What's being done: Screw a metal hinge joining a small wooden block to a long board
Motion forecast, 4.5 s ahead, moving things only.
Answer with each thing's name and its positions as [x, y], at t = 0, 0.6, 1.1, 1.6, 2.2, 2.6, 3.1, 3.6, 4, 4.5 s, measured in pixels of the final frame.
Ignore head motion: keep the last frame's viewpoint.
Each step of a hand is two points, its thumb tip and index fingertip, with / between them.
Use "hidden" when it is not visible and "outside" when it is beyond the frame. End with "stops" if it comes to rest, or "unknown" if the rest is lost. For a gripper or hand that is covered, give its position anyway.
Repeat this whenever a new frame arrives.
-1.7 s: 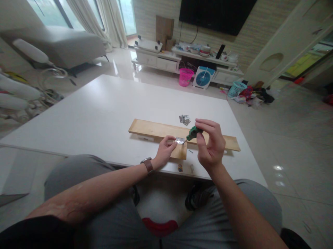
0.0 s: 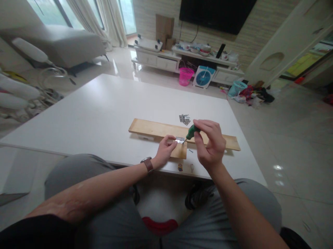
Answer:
green-handled screwdriver: [191, 132] [193, 134] [193, 133] [194, 133] [194, 133] [193, 132] [194, 133] [196, 133] [209, 137] [210, 146]
right hand: [195, 133]/[191, 123] [192, 133]/[193, 128] [193, 132]/[193, 128] [193, 132]/[193, 127] [194, 133]/[193, 125] [194, 133]/[194, 124] [193, 132]/[195, 125] [198, 134]/[200, 124] [212, 138]/[217, 129] [213, 145]/[215, 139]

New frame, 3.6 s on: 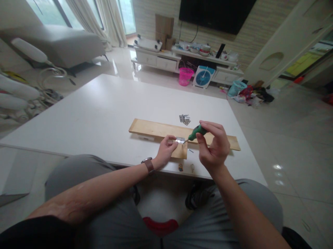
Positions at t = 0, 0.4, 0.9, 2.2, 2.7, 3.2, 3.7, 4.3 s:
green-handled screwdriver: [196, 133] [209, 137] [210, 146] [216, 143] [221, 142] [203, 149] [204, 153] [201, 153]
small dark screw: [191, 151] [191, 151] [191, 151] [201, 153] [199, 152] [185, 156] [182, 160] [182, 162]
left hand: [181, 142]/[176, 140] [179, 144]/[175, 139] [178, 144]/[174, 137] [170, 144]/[164, 137] [176, 155]/[178, 149] [182, 160]/[183, 151] [181, 161]/[182, 162] [182, 162]/[183, 163]
right hand: [199, 134]/[200, 125] [212, 138]/[217, 129] [213, 145]/[215, 139] [219, 144]/[224, 136] [223, 144]/[233, 134] [204, 151]/[213, 142] [205, 156]/[212, 148] [203, 156]/[208, 148]

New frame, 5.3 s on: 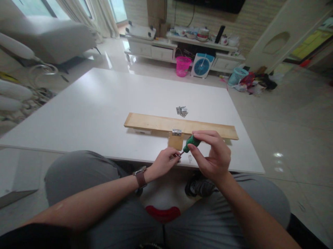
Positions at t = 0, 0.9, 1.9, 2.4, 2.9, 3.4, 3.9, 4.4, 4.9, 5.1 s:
green-handled screwdriver: [191, 143] [188, 144] [187, 142] [187, 143] [187, 143] [187, 143] [186, 142] stops
right hand: [190, 144]/[192, 137] [188, 144]/[188, 138] [186, 145]/[185, 135] [187, 145]/[187, 136] [186, 145]/[186, 137] [186, 146]/[186, 137] [186, 146]/[185, 136] [186, 148]/[183, 133] stops

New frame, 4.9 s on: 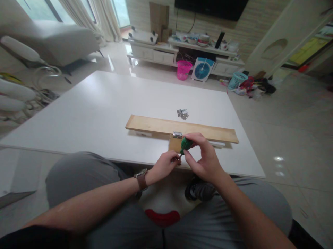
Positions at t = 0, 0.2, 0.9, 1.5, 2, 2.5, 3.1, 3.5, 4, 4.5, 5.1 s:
green-handled screwdriver: [186, 145] [186, 144] [189, 142] [202, 132] [196, 129] [193, 129] [190, 129] [188, 127] stops
small dark screw: [179, 159] [179, 159] [178, 158] [175, 137] stops
left hand: [178, 160]/[179, 163] [178, 160]/[179, 163] [179, 162]/[180, 157] [174, 147]/[169, 139] [175, 147]/[172, 143] stops
right hand: [187, 152]/[183, 137] [186, 152]/[183, 137] [188, 147]/[190, 133] [198, 137]/[218, 125] [193, 135]/[207, 124] [191, 135]/[201, 123] [188, 134]/[195, 122] [186, 132]/[191, 121] [188, 134]/[188, 119] stops

